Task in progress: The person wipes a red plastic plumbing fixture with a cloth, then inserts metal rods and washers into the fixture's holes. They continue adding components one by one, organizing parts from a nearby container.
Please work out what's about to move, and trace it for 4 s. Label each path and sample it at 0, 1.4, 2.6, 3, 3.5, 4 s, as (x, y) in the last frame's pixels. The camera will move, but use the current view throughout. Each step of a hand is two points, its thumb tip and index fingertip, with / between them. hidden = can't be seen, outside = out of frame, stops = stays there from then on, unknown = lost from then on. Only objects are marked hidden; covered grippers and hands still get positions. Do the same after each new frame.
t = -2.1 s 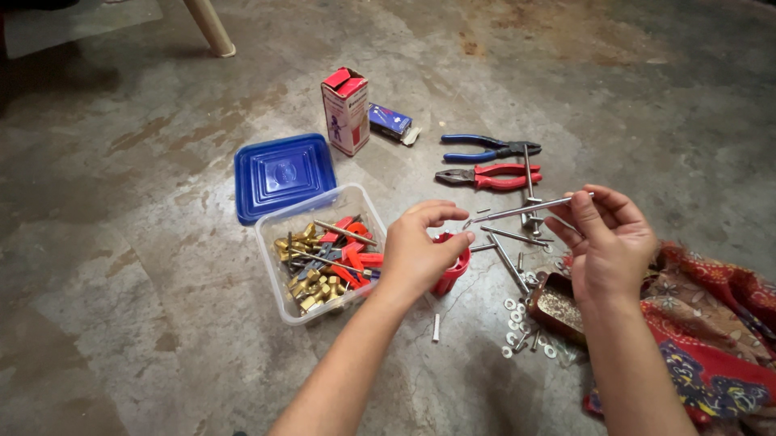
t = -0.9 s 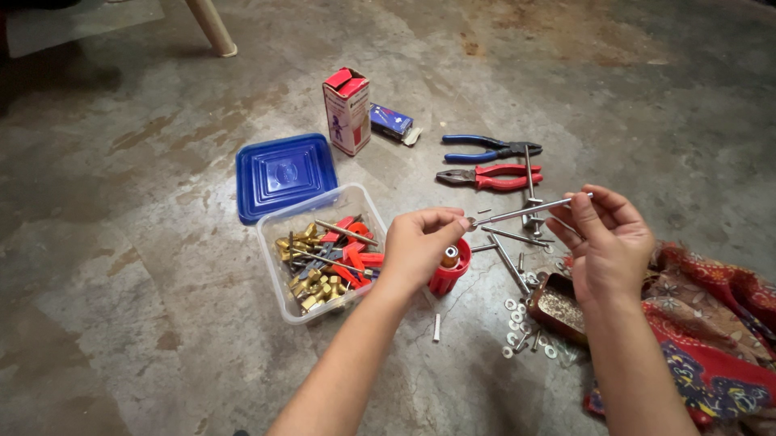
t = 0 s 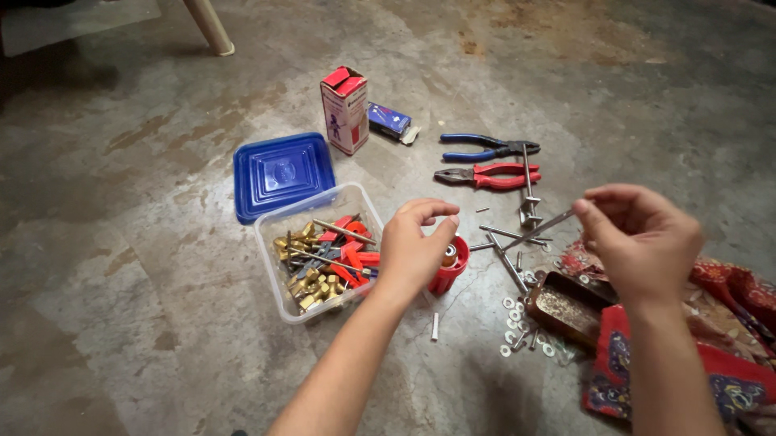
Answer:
slim steel rod: (537, 230) (515, 229) (487, 235) (479, 240) hidden hidden
left hand: (452, 222)/(453, 212) (462, 252)/(466, 241) (422, 255)/(431, 239) (422, 256)/(431, 238) (421, 253)/(431, 237) (426, 246)/(430, 222)
right hand: (584, 202)/(591, 195) (563, 203)/(569, 195) (503, 222)/(506, 211) (489, 229)/(491, 215) (490, 251)/(490, 239) outside/(457, 422)

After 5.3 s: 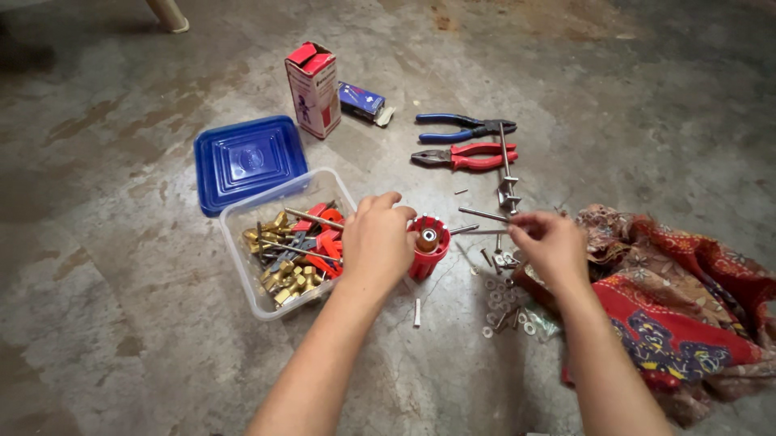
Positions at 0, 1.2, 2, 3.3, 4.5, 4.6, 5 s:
steel rod: (490, 231) (492, 247) (487, 244) (436, 232) (450, 222) (451, 222) (460, 212)
left hand: (413, 236)/(413, 216) (463, 245)/(458, 229) (444, 229)/(443, 214) (402, 235)/(420, 232) (429, 244)/(426, 230) stops
right hand: (512, 230)/(515, 221) (506, 217)/(506, 207) (500, 220)/(503, 210) (462, 217)/(466, 204) (473, 207)/(478, 195) (473, 206)/(478, 194) (499, 195)/(504, 182)

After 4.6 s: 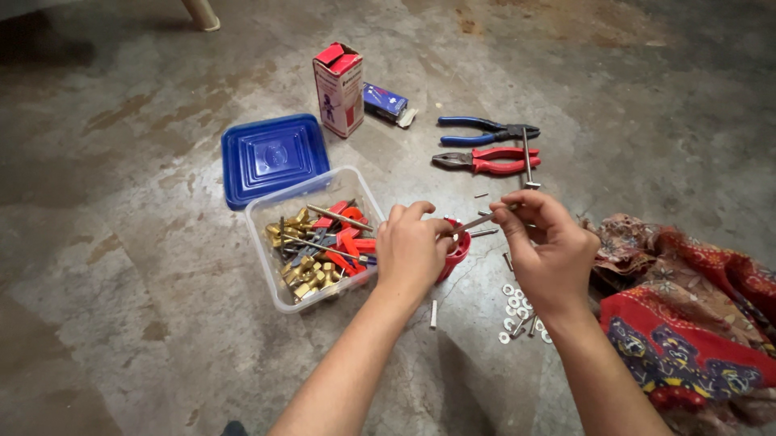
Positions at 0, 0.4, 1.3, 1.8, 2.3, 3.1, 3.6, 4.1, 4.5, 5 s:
steel rod: (478, 222) (488, 213) (454, 233) (453, 232) (445, 226) hidden hidden hidden hidden hidden
steel rod with socket end: (484, 234) (484, 234) hidden hidden hidden hidden (471, 260) (512, 246) (540, 229) (518, 214)
left hand: (451, 243)/(451, 230) (451, 241)/(449, 229) (421, 215)/(429, 206) (423, 216)/(428, 206) (424, 217)/(429, 207) (431, 221)/(436, 205) (450, 245)/(450, 236) (461, 239)/(456, 232) (494, 261)/(505, 245) (485, 230)/(479, 224)
right hand: (501, 207)/(506, 196) (527, 197)/(533, 184) (465, 227)/(472, 213) (458, 231)/(464, 216) (450, 236)/(449, 214) (483, 270)/(478, 230) (483, 264)/(480, 254) (530, 221)/(534, 209) (573, 191)/(580, 189) (576, 188)/(570, 192)

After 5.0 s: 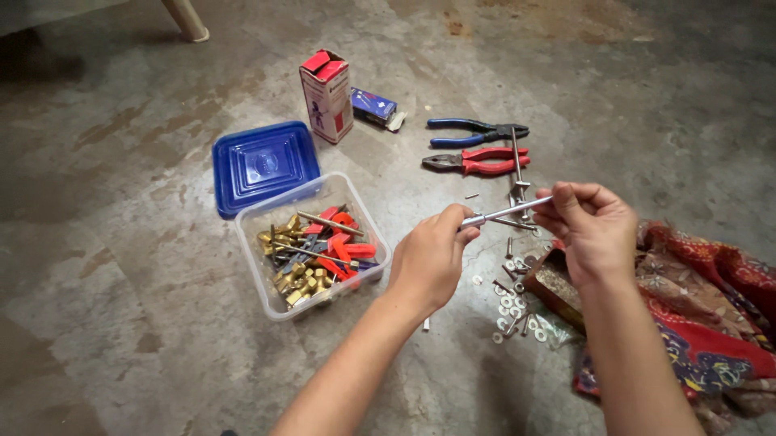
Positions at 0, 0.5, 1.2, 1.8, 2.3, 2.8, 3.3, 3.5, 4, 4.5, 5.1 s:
steel rod with socket end: (507, 212) (498, 206) (497, 253) (490, 255) (497, 247) (524, 219) (495, 214) (494, 205) (479, 225) (470, 239) (459, 244)
small metal washer: (477, 280) (477, 280) (477, 280) (477, 280) (481, 270) (456, 286) (434, 300) stops
left hand: (472, 229)/(467, 224) (463, 221)/(455, 220) (485, 240)/(464, 232) (467, 234)/(457, 231) (461, 229)/(454, 228) (484, 263)/(477, 251) (467, 245)/(459, 240) (434, 230)/(430, 228) (442, 266)/(433, 221) (446, 274)/(442, 239) (442, 267)/(436, 228)
right hand: (562, 184)/(557, 188) (558, 185)/(550, 177) (492, 255)/(495, 240) (486, 255)/(491, 242) (494, 246)/(498, 233) (534, 211)/(544, 187) (513, 198)/(515, 174) (524, 191)/(524, 166) (498, 206)/(497, 179) (473, 228)/(470, 205) (474, 241)/(461, 222)

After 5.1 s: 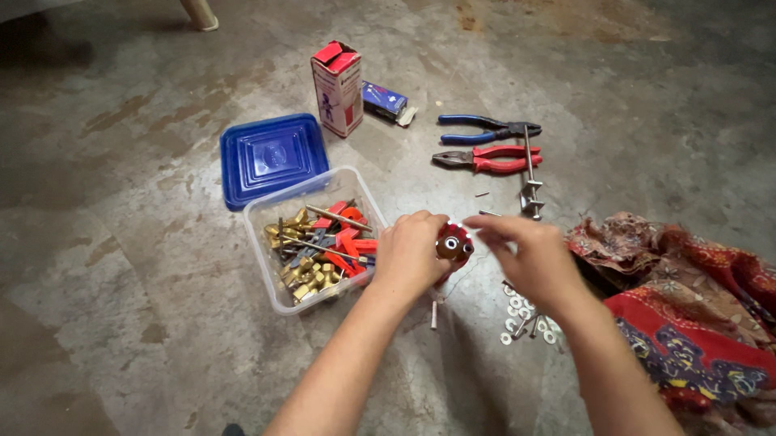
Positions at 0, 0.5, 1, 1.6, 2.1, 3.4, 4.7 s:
thin steel rod: (490, 214) (490, 214) (495, 203) hidden hidden (532, 320) (535, 318)
left hand: (450, 265)/(446, 226) (459, 262)/(450, 212) (461, 228)/(449, 186) (463, 216)/(456, 178) (459, 215)/(452, 179) (461, 222)/(458, 197) (458, 221)/(456, 200)
right hand: (485, 240)/(472, 220) (556, 236)/(552, 216) (511, 228)/(504, 214) (475, 248)/(476, 222) (480, 243)/(484, 238) (540, 286)/(529, 283) (545, 284)/(532, 282)

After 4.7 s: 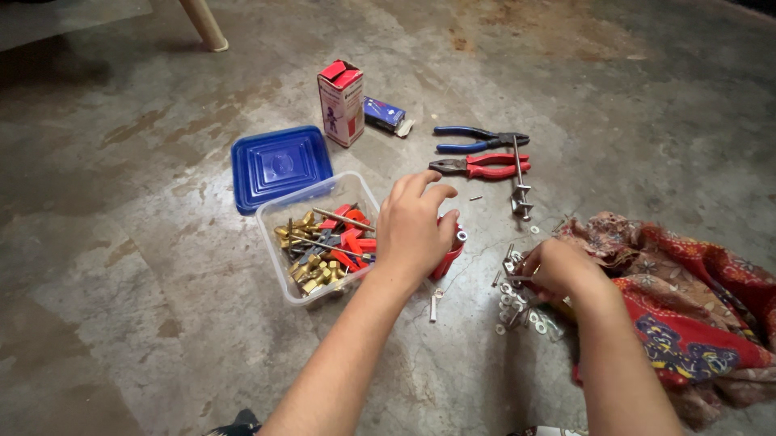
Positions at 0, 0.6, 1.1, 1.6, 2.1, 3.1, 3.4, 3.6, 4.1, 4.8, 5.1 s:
red cylindrical plastic fixture: (450, 253) (450, 253) (450, 253) (450, 253) (442, 248) (453, 219) (448, 221) (448, 221) (449, 216) (433, 228) (430, 231)
steel rod with socket end: (462, 236) (462, 236) (462, 236) (462, 236) (462, 236) (474, 223) hidden hidden hidden (452, 219) (444, 224)
thin steel rod: (520, 279) (487, 223) (499, 186) (490, 187) (478, 229) (478, 208) hidden hidden hidden hidden hidden
left hand: (454, 215)/(452, 195) (476, 226)/(473, 221) (449, 189)/(453, 195) (449, 194)/(453, 196) (455, 261)/(436, 202) (461, 239)/(446, 175) (461, 240)/(443, 175) (461, 242)/(442, 176) (461, 235)/(441, 174) (451, 242)/(419, 186) (440, 244)/(430, 206)
right hand: (539, 279)/(526, 278) (502, 232)/(498, 220) (548, 180)/(548, 174) (534, 176)/(529, 166) (519, 199)/(506, 187) (489, 212)/(490, 197) (474, 219)/(469, 197) (478, 218)/(473, 201) (467, 240)/(463, 223) (546, 173)/(545, 159) (559, 174)/(558, 156)

